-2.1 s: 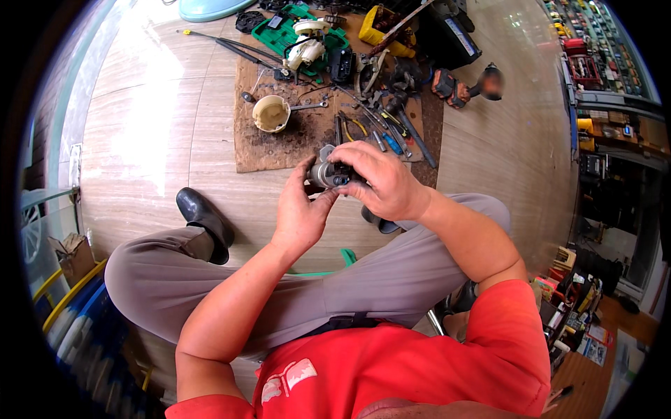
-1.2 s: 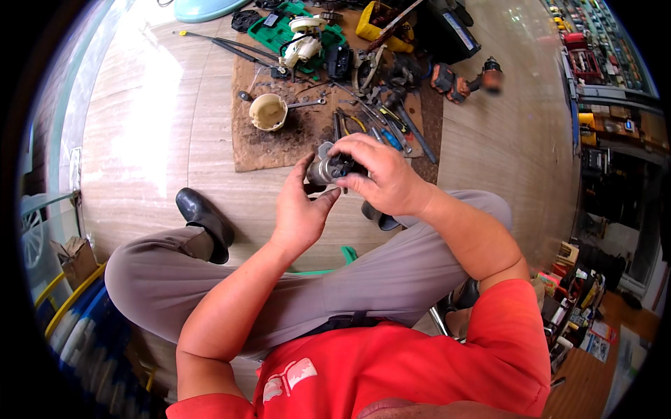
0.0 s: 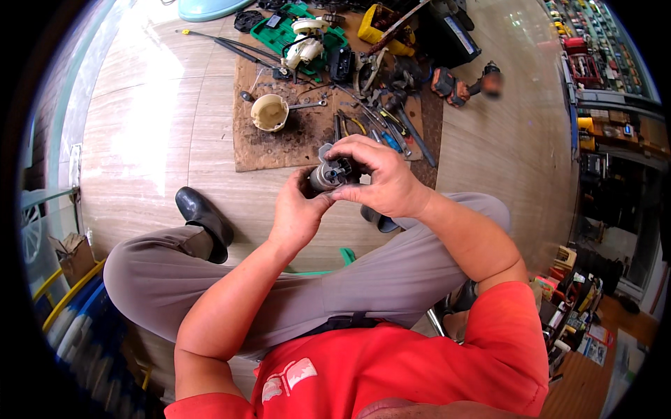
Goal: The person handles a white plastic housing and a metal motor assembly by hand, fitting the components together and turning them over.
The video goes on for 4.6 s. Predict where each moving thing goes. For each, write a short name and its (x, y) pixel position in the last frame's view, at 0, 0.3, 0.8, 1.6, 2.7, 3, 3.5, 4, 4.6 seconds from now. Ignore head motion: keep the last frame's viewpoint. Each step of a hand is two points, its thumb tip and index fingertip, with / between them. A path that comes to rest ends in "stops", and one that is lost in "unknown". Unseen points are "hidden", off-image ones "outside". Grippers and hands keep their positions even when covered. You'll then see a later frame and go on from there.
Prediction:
cylindrical metal pump motor: (331, 174) (336, 171) (354, 138) (351, 142) (348, 143) (347, 144) (349, 141) (356, 136) (384, 133)
left hand: (338, 192)/(323, 172) (340, 192)/(324, 168) (347, 232)/(345, 198) (337, 241)/(337, 211) (337, 241)/(338, 211) (337, 242)/(338, 212) (336, 242)/(336, 214) stops
right hand: (340, 194)/(332, 158) (341, 189)/(335, 150) (354, 152)/(357, 121) (352, 158)/(354, 125) (349, 159)/(352, 125) (348, 159)/(352, 128) (352, 145)/(357, 128) (381, 110)/(376, 120) (400, 103)/(386, 112)

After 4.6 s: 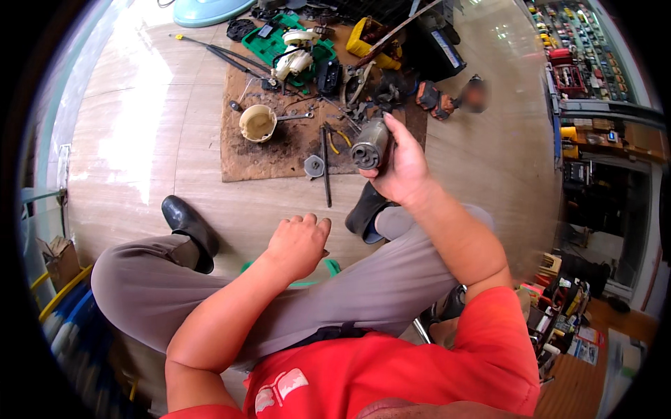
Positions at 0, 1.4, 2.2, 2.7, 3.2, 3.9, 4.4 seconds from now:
cylindrical metal pump motor: (370, 146) (349, 164) (343, 162) (343, 163) (347, 163) stops
left hand: (323, 254)/(320, 228) (342, 225)/(324, 157) (342, 219)/(318, 158) (345, 219)/(318, 160) (346, 222)/(322, 160) (343, 225)/(329, 164) (342, 226)/(329, 164)
right hand: (386, 116)/(373, 125) (362, 138)/(341, 157) stops

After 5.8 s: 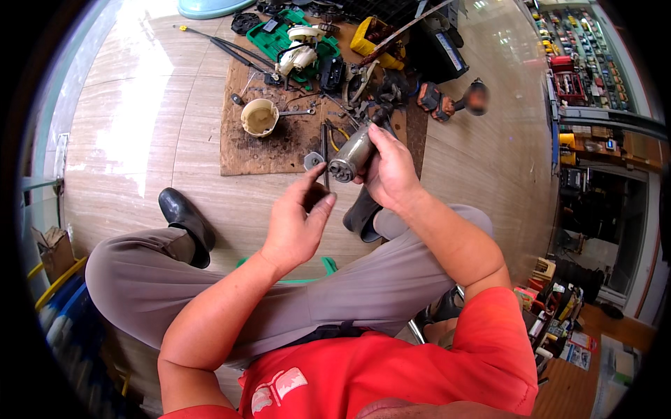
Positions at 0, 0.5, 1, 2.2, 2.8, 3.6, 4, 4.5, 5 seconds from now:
cylindrical metal pump motor: (351, 157) (346, 155) (342, 156) (338, 175) (339, 177) (334, 174) (333, 176) stops
left hand: (330, 200)/(323, 169) (318, 182)/(319, 180) (309, 177)/(312, 177) (329, 194)/(322, 172) stops
right hand: (374, 125)/(363, 133) (369, 127)/(361, 127) (367, 129)/(356, 133) (349, 146)/(334, 166) (349, 144)/(335, 168) (348, 147)/(331, 174) stops

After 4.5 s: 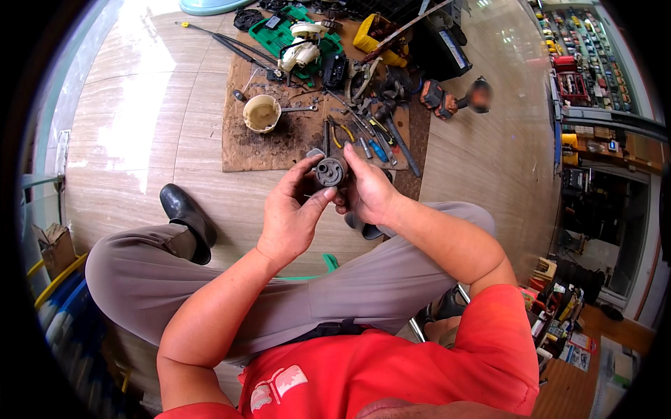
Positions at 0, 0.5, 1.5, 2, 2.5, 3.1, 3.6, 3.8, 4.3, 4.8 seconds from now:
cylindrical metal pump motor: (331, 172) (330, 172) (330, 171) (334, 156) (323, 171) (322, 184) (320, 193) stops
left hand: (332, 193)/(323, 157) (330, 192)/(322, 157) (331, 192)/(322, 156) (324, 187)/(314, 154) (324, 193)/(314, 162) (318, 196)/(310, 162) (322, 201)/(318, 171) (321, 202)/(319, 171) (322, 205)/(315, 176) (321, 205)/(315, 178)
right hand: (350, 144)/(328, 169) (349, 145)/(329, 170) (348, 145)/(331, 171) (354, 137)/(352, 137) (330, 190)/(327, 153) (327, 208)/(317, 173) (324, 214)/(310, 183) stops

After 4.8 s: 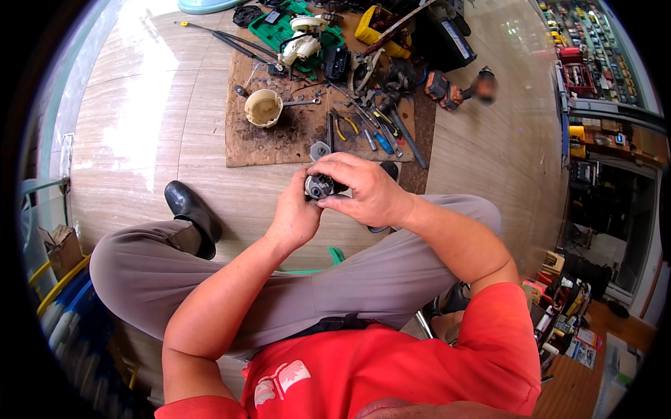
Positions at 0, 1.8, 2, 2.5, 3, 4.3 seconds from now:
cylindrical metal pump motor: (321, 186) (317, 154) (318, 160) (322, 167) (321, 165) (307, 162)
left hand: (323, 198)/(317, 171) (305, 158)/(301, 142) (324, 171)/(322, 157) (331, 187)/(327, 156) (328, 185)/(324, 158) (287, 151)/(314, 161)

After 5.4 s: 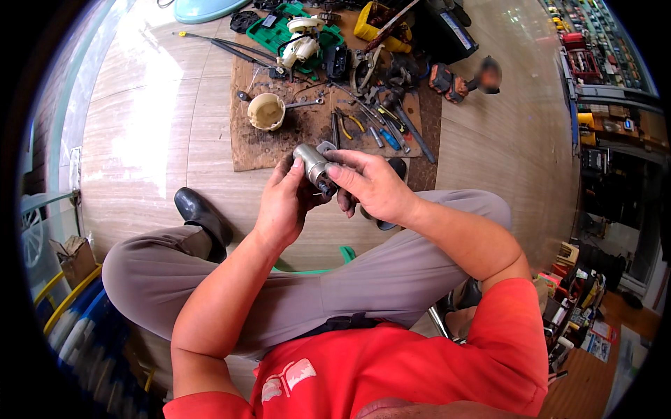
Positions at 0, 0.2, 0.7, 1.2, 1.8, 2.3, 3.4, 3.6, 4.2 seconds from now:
cylindrical metal pump motor: (315, 169) (315, 169) (314, 175) (309, 179) (299, 173) (302, 173) (317, 170) (311, 173) (317, 175)
left hand: (296, 158)/(310, 158) (296, 159)/(312, 159) (291, 162)/(310, 158) (289, 163)/(321, 166) (284, 158)/(318, 155) (286, 158)/(322, 160) (334, 192)/(327, 159) (330, 189)/(322, 157) (334, 193)/(326, 157)
right hand: (330, 168)/(318, 164) (330, 168)/(319, 164) (322, 201)/(316, 161) (326, 215)/(314, 170) (330, 202)/(320, 169) (331, 191)/(329, 164) (330, 188)/(328, 161) stops

